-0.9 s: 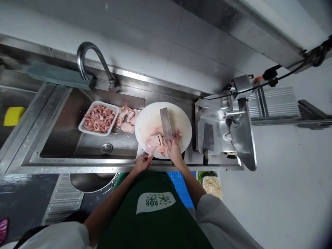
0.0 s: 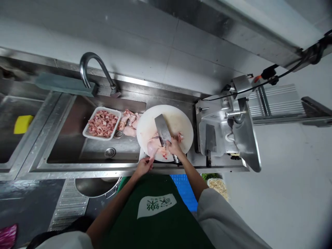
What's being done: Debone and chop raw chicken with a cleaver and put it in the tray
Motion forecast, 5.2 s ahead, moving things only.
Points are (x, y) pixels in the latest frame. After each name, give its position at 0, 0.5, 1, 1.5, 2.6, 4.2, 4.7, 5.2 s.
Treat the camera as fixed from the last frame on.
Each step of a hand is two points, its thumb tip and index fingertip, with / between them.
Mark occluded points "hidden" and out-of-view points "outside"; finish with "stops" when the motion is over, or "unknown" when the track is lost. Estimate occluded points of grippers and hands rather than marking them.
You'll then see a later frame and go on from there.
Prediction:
steel cleaver: (163, 131) (158, 128) (161, 137) (168, 130) (159, 133) (158, 131) (155, 127) (161, 134)
right hand: (167, 142)/(168, 140) (163, 142)/(163, 141) (165, 157)/(164, 154) (170, 141)/(171, 139) (164, 152)/(164, 148) (161, 146)/(166, 137) (161, 141)/(161, 139) (165, 148)/(167, 142)

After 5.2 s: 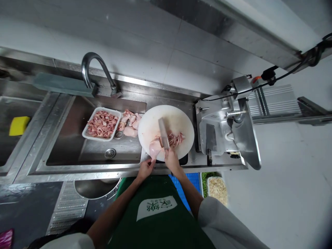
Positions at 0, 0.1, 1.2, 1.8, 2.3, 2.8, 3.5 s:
steel cleaver: (164, 134) (164, 137) (161, 133) (165, 125) (160, 143) (161, 143) (168, 128)
raw chicken leg quarter: (156, 147) (156, 147) (153, 148) (154, 147) (153, 147) (153, 146) (160, 141)
right hand: (168, 148)/(170, 141) (167, 152)/(169, 144) (164, 146)/(164, 141) (167, 143)/(170, 136) (165, 156)/(164, 148) (168, 158)/(166, 151) (170, 143)/(171, 135)

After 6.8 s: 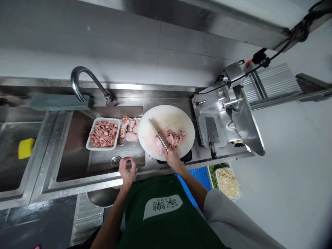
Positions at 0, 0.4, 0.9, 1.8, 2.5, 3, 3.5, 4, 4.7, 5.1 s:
steel cleaver: (158, 136) (163, 141) (165, 143) (169, 146) (156, 132) (158, 137) (162, 134) (160, 115) (164, 144) (160, 134)
raw chicken leg quarter: (159, 145) (159, 147) (159, 143) (160, 142) (160, 144) (160, 144) (160, 144) (160, 144) (162, 151) (161, 152)
left hand: (134, 160)/(134, 161) (161, 146)/(162, 143) (159, 142)/(158, 139) (162, 143)/(161, 139) (134, 167)/(133, 166) (128, 170)/(128, 170) (153, 150)/(155, 150) (137, 163)/(138, 163) (164, 149)/(164, 147) (162, 152)/(163, 149)
right hand: (164, 151)/(166, 143) (171, 158)/(170, 152) unknown

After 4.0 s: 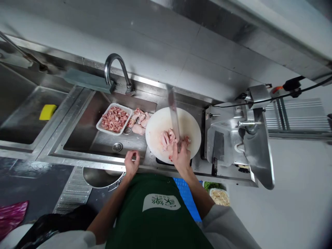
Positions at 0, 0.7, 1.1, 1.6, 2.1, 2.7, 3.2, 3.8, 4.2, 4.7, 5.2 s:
steel cleaver: (173, 114) (168, 143) (167, 133) (167, 139) (167, 140) (169, 145) (170, 151) (172, 144) stops
raw chicken leg quarter: (165, 141) (164, 149) (163, 150) (164, 149) (163, 146) (162, 147) hidden hidden hidden hidden hidden
raw chicken drumstick: hidden hidden hidden hidden hidden hidden (140, 130) (160, 145) (152, 136) (156, 134) (156, 134)
left hand: (138, 153)/(139, 153) (167, 149)/(167, 146) (164, 151)/(166, 148) (164, 155)/(166, 151) (164, 152)/(167, 151) (162, 147)/(159, 147) (148, 129)/(147, 132) (157, 144)/(160, 142) (153, 136)/(151, 136) (157, 144)/(157, 141) (155, 141)/(156, 144)
right hand: (174, 147)/(178, 138) (173, 159)/(173, 156) (171, 145)/(174, 139) (170, 154)/(170, 153) (171, 155)/(171, 152) (171, 163)/(171, 167) (174, 168)/(173, 171) (176, 158)/(178, 153) stops

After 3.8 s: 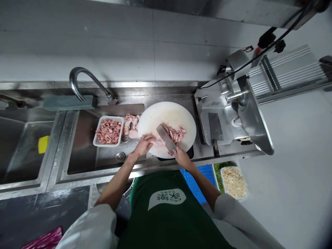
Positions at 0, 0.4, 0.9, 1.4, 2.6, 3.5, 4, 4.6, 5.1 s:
raw chicken drumstick: (157, 142) (145, 137) (149, 134) (150, 134) (150, 135) (152, 134) (153, 139) (151, 138) (148, 131)
left hand: (152, 143)/(155, 140) (144, 137)/(142, 138) (151, 143)/(150, 140) (149, 141)/(150, 143) (119, 168)/(117, 167) (149, 140)/(154, 137) (142, 137)/(143, 137) (141, 139)/(145, 136) (145, 135)/(145, 134)
right hand: (174, 151)/(175, 146) (173, 151)/(175, 150) (173, 150)/(175, 148) (173, 150)/(175, 148) (174, 150)/(176, 150) (173, 150)/(175, 146) (174, 156)/(175, 153) (169, 148)/(169, 144) (172, 149)/(174, 143)

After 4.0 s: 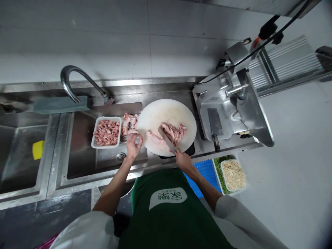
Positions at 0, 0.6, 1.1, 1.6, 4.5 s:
steel cleaver: (168, 140) (163, 133) (167, 134) (154, 124) (158, 119)
raw chicken drumstick: (154, 138) (152, 137) (148, 131) (150, 138) (150, 141)
left hand: (143, 136)/(144, 137) (142, 139)/(145, 135) (146, 134)/(146, 134) (144, 152)/(145, 153) (146, 147)/(146, 144)
right hand: (176, 154)/(176, 151) (170, 146)/(171, 142) (174, 147)/(176, 141) (159, 141)/(160, 137) (167, 135)/(166, 127)

